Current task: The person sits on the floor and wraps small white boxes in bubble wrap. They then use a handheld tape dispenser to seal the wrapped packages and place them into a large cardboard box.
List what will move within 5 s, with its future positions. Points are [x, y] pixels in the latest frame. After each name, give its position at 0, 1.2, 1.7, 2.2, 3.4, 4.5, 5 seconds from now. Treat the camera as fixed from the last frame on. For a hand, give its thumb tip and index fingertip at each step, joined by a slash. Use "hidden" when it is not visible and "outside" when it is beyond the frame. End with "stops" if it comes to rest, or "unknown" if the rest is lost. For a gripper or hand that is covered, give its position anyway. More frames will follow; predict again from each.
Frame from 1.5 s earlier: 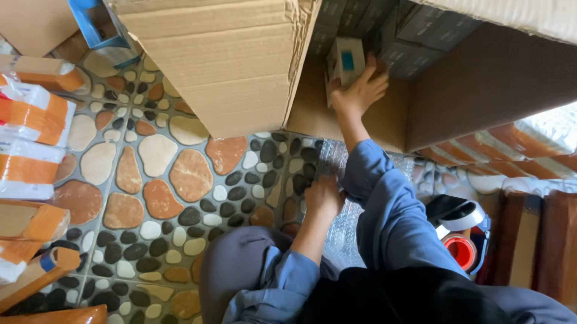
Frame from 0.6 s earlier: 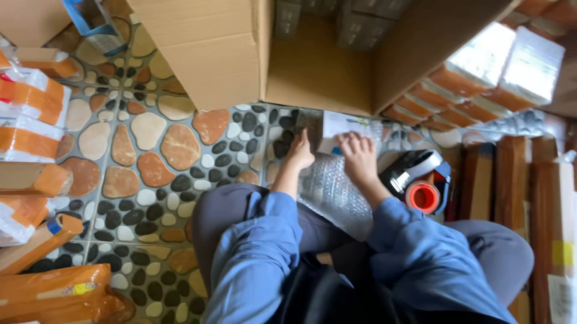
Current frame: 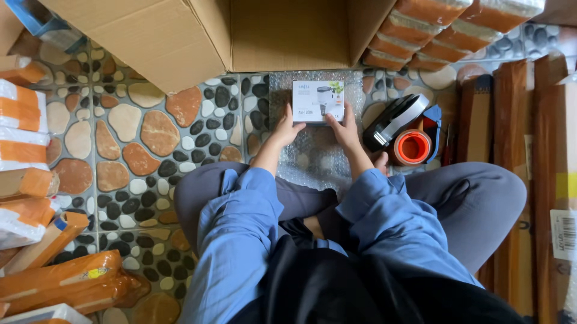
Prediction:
small white product box: [318, 102] [328, 121] [328, 121] [328, 121] [311, 98] [299, 92] [301, 99]
bubble wrap sheet: [316, 140] [320, 132] [318, 142] [320, 133] [325, 135] [320, 111] [316, 111]
left hand: [304, 127]/[287, 106] [320, 211]/[317, 169] [317, 187]/[314, 190] [308, 103]/[307, 102] [310, 115]/[312, 110] [316, 93]/[310, 91] [315, 98]/[310, 97]
right hand: [323, 112]/[339, 97] [325, 213]/[323, 169] [338, 188]/[336, 186] [336, 105]/[339, 102] [299, 125]/[310, 119] [310, 118]/[301, 110] [311, 120]/[305, 111]

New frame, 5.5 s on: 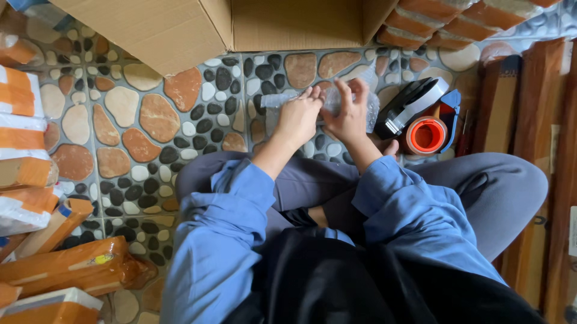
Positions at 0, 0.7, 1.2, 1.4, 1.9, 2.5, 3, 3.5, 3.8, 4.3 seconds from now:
small white product box: [321, 110] [331, 112] [339, 118] [339, 119] [330, 123] [327, 119] [331, 129] [319, 115] [316, 124] [316, 139]
bubble wrap sheet: [321, 104] [326, 106] [330, 107] [330, 108] [324, 108] [326, 105] [328, 111] [314, 94] [312, 103] [314, 116]
left hand: [310, 116]/[323, 96] [316, 111]/[324, 101] [319, 107]/[330, 106] [317, 108]/[329, 108] [315, 109]/[327, 111] [318, 113]/[300, 105] [236, 109]/[231, 105] [310, 114]/[301, 93] [310, 108]/[299, 111] [310, 113]/[309, 102]
right hand: [321, 105]/[336, 78] [389, 127]/[400, 129] [393, 128]/[390, 132] [391, 130]/[399, 137] [338, 108]/[366, 97] [320, 116]/[333, 118] [293, 135]/[303, 87] [325, 99]/[340, 72] [319, 106]/[325, 105] [320, 111]/[330, 77]

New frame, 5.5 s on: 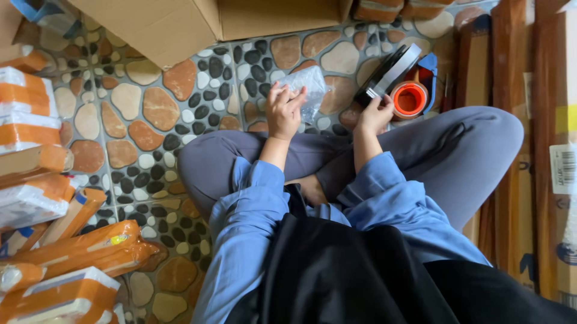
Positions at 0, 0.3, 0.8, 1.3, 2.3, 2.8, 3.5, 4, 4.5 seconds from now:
small white product box: [302, 92] [305, 90] [303, 89] [301, 89] [305, 97] [309, 76] [304, 74] [300, 80] [301, 86]
bubble wrap sheet: [302, 92] [305, 90] [303, 89] [301, 89] [305, 97] [309, 71] [303, 64] [298, 73] [300, 83]
left hand: [308, 98]/[308, 90] [309, 97]/[309, 89] [308, 96]/[308, 87] [303, 94]/[292, 94] [271, 78]/[285, 87] [307, 101]/[284, 67] [303, 89]/[274, 74] [300, 89]/[291, 71] [298, 85]/[292, 84]
right hand: [377, 96]/[385, 96] [386, 88]/[383, 91] [353, 91]/[350, 93] [299, 83]/[311, 88] [335, 67]/[324, 90] [324, 85]/[319, 62] [320, 97]/[315, 61] [311, 85]/[313, 63] [304, 83]/[311, 72]

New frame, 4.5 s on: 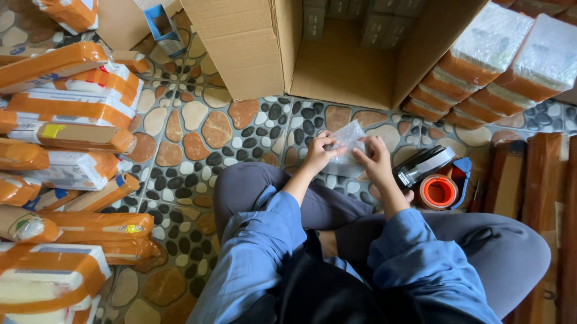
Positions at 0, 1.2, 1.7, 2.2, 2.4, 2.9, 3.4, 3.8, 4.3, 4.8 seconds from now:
small white product box: [347, 151] [350, 153] [352, 157] [351, 155] [352, 154] [349, 156] [350, 155] [351, 154] [347, 150] [350, 163]
bubble wrap sheet: [347, 148] [350, 153] [352, 157] [351, 155] [352, 154] [349, 156] [350, 155] [351, 154] [347, 150] [350, 163]
blue and orange handheld tape dispenser: [444, 188] [444, 188] [444, 188] [444, 188] [444, 188] [444, 188] [444, 188] [444, 188] [446, 188] [476, 163]
left hand: [345, 150]/[339, 147] [343, 159]/[356, 144] [352, 161]/[351, 157] [352, 159]/[353, 153] [351, 158]/[354, 152] [349, 163]/[353, 154] [352, 166]/[347, 166] [352, 167]/[351, 157] [347, 154]/[340, 137] [344, 164]/[349, 145]
right hand: [352, 150]/[360, 142] [352, 158]/[357, 158] [378, 158]/[378, 153] [415, 173]/[418, 179] [408, 177]/[408, 179] [398, 164]/[395, 166] [346, 156]/[364, 158] [350, 168]/[366, 166] [447, 187]/[476, 188] [483, 175]/[506, 159]

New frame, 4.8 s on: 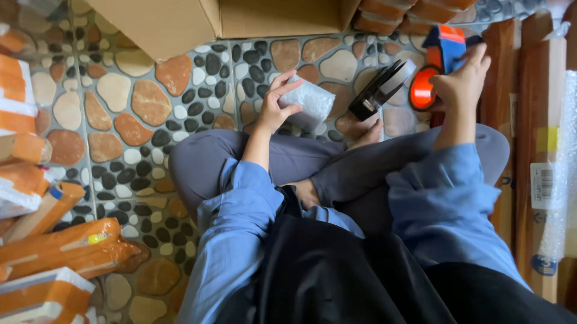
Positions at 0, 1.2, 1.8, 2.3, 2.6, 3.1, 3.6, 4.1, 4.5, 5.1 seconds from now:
small white product box: [307, 103] [269, 85] [286, 80] [273, 76] [280, 78] [264, 73] [281, 79] [280, 74] [276, 54] [296, 55]
bubble wrap sheet: [307, 103] [269, 85] [286, 80] [273, 76] [280, 78] [264, 73] [281, 79] [280, 74] [276, 54] [296, 55]
blue and orange handheld tape dispenser: [437, 70] [316, 108] [311, 88] [315, 93] [311, 92] [316, 99] [325, 109] [325, 108] [442, 67] [419, 98]
left hand: [302, 106]/[302, 83] [253, 97]/[255, 60] [298, 111]/[303, 79] [288, 109]/[304, 77] [279, 102]/[289, 69] [291, 101]/[306, 85] [275, 93]/[281, 58] [273, 87]/[273, 52] [239, 63]/[239, 39] [248, 63]/[261, 47]
right hand: [445, 81]/[466, 58] [325, 136]/[307, 101] [323, 121]/[308, 81] [328, 124]/[311, 85] [322, 124]/[308, 85] [323, 125]/[313, 88] [335, 133]/[321, 98] [325, 129]/[319, 99] [435, 75]/[473, 47] [439, 77]/[466, 42]

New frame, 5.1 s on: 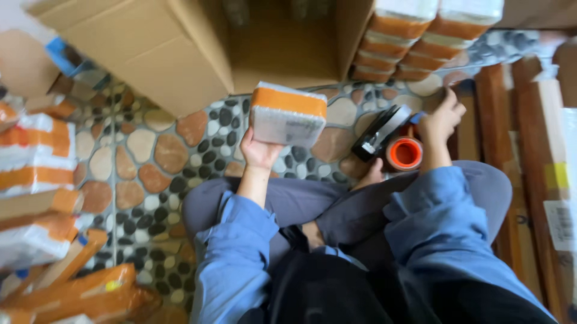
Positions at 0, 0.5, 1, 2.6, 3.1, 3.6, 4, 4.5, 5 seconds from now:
small white product box: [288, 116] [332, 133] outside outside stops
bubble wrap sheet: [288, 116] [332, 133] outside outside stops
bubble wrap sheet: hidden outside outside hidden hidden [472, 125] [343, 109] [319, 125] [301, 128]
left hand: [248, 125]/[258, 111] [280, 140]/[306, 127] [270, 134]/[284, 110] [258, 117]/[269, 97] [249, 114]/[260, 91] [250, 118]/[266, 91] [298, 140]/[302, 125] [303, 153]/[298, 140] [306, 162]/[285, 146]
right hand: [427, 120]/[447, 89] [341, 147]/[346, 112] [431, 9]/[442, 11] unknown

